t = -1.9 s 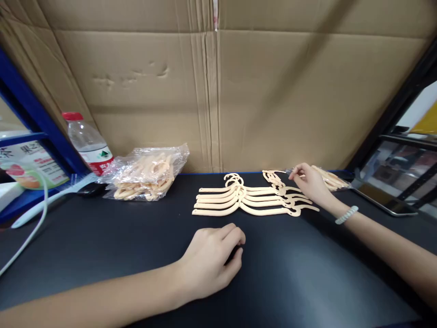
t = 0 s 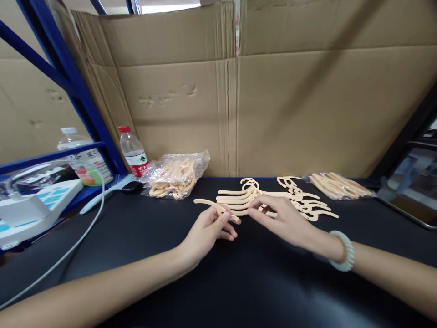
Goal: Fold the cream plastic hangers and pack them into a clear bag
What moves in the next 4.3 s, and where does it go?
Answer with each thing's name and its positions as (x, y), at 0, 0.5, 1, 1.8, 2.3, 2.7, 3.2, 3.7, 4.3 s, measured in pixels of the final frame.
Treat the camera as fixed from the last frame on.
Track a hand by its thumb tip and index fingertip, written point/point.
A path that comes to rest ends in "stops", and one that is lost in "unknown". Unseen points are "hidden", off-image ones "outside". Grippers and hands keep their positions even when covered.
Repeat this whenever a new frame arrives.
cream plastic hanger: (254, 208) (256, 207) (269, 201) (280, 206) (285, 210) (284, 212) (286, 221) (283, 218) (286, 196)
curved cream hanger end piece: (218, 209) (211, 217) (214, 230) (223, 196) (215, 203) (218, 208) (216, 208) (209, 209) (218, 196)
left hand: (235, 211)/(231, 216) (228, 208)/(227, 212) (235, 220)/(230, 218) (233, 214)/(229, 216) (233, 219)/(229, 221) (234, 224)/(230, 225) (235, 224)/(226, 227) (233, 220)/(229, 222) (238, 248)/(241, 250)
right hand: (250, 213)/(250, 218) (263, 214)/(267, 216) (272, 210)/(270, 202) (280, 206)/(281, 210) (286, 211)/(283, 211) (286, 214)/(284, 214) (286, 228)/(283, 227) (285, 223)/(284, 219) (284, 198)/(286, 200)

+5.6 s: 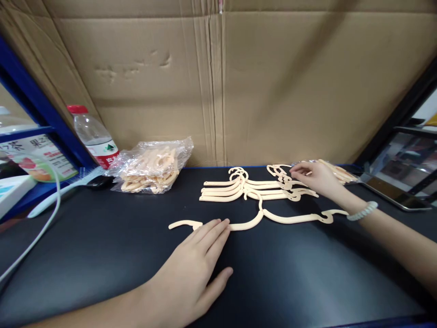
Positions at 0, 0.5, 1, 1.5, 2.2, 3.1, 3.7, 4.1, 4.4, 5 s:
cream plastic hanger: (244, 190) (244, 190) (244, 190) (244, 190) (244, 189) (260, 164) (258, 183) stops
curved cream hanger end piece: (284, 179) (285, 178) (290, 167) (231, 208) (193, 199) (186, 195) (175, 191) (170, 193) (174, 188) (176, 189)
left hand: (225, 266)/(234, 229) (223, 269)/(242, 238) (222, 268)/(241, 239) (236, 230)/(236, 229) (211, 207)/(207, 218) (208, 204)/(206, 205) (204, 203)/(195, 199) (198, 199)/(194, 197) stops
right hand: (291, 173)/(290, 175) (285, 178)/(282, 178) (295, 162)/(294, 167) (243, 228)/(242, 228) (266, 199)/(267, 202) (280, 182)/(273, 178) (278, 190)/(275, 188) stops

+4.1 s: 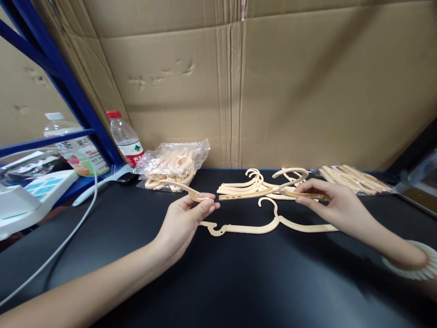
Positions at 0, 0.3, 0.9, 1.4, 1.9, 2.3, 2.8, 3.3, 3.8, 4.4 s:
cream plastic hanger: (277, 190) (277, 189) (278, 188) (275, 186) (276, 187) (278, 190) (283, 189) (283, 192) (273, 199) (279, 187)
curved cream hanger end piece: (191, 191) (195, 187) (196, 188) (199, 189) (199, 189) (201, 192) (201, 193) (200, 193) (198, 191) (206, 191)
left hand: (217, 199)/(212, 197) (219, 197)/(213, 198) (220, 199)/(213, 199) (221, 202)/(213, 201) (220, 204)/(212, 205) (221, 209)/(213, 210) (219, 212)/(211, 208) (220, 216)/(210, 213) (213, 215)/(205, 210) (219, 211)/(211, 211)
right hand: (298, 196)/(297, 195) (298, 197)/(297, 196) (298, 196)/(298, 194) (298, 196)/(296, 194) (299, 197)/(296, 195) (300, 197)/(296, 196) (302, 196)/(299, 194) (302, 198)/(298, 197) (299, 205)/(294, 202) (305, 195)/(300, 195)

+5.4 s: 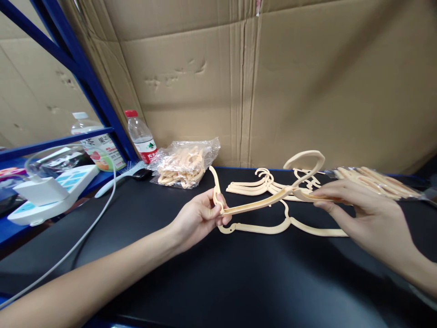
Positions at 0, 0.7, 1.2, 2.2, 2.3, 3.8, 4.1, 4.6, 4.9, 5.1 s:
cream plastic hanger: (292, 189) (281, 194) (290, 166) (287, 228) (289, 228) (279, 215) (277, 215) (278, 211) stops
curved cream hanger end piece: (217, 187) (200, 187) (214, 177) hidden hidden hidden hidden (209, 212) stops
left hand: (230, 207)/(220, 206) (224, 209)/(214, 207) (203, 187)/(200, 185) (242, 243)/(246, 247) (241, 240)/(247, 241) (229, 220)/(238, 218) (229, 222)/(237, 219) (230, 223)/(242, 215) (237, 231)/(257, 222) (237, 231)/(258, 223)
right hand: (320, 198)/(314, 197) (315, 208)/(310, 206) (320, 193)/(314, 190) (332, 243)/(329, 247) (337, 243)/(333, 247) (307, 224)/(304, 219) (306, 224)/(303, 219) (326, 185)/(324, 188) (330, 186)/(322, 187) (332, 175)/(321, 178)

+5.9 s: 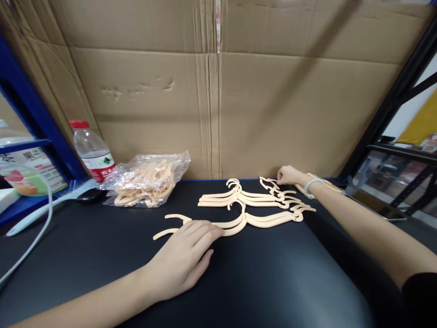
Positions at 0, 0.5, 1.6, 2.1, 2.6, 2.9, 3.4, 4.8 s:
cream plastic hanger: (238, 195) (238, 195) (237, 196) (246, 178) (269, 201) (269, 208) (264, 215) (263, 217)
curved cream hanger end piece: (272, 180) (268, 172) (196, 204) (186, 205) (184, 210) (185, 209) (192, 216) (183, 211)
left hand: (207, 251)/(225, 239) (207, 239)/(217, 228) (207, 225)/(202, 227) (203, 221)/(198, 223) (201, 218)/(199, 223) (204, 225)/(200, 229) (206, 236)/(201, 238) (206, 230)/(191, 236)
right hand: (274, 181)/(276, 180) (279, 175)/(276, 176) (252, 202)/(255, 205) (258, 191)/(259, 189) (274, 211)/(271, 205) (276, 213)/(272, 215) (277, 218)/(270, 221) (279, 222)/(269, 220)

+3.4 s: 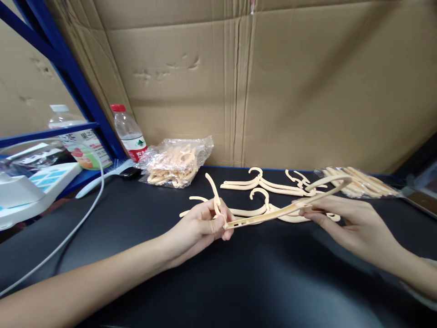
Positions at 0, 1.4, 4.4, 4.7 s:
cream plastic hanger: (296, 206) (294, 208) (275, 211) (275, 211)
curved cream hanger end piece: (216, 198) (207, 192) (203, 214) (203, 214)
left hand: (232, 219)/(226, 221) (232, 213)/(215, 216) unknown
right hand: (310, 211)/(301, 213) (314, 216)/(303, 212) (314, 203)/(306, 203) (310, 178)/(303, 178)

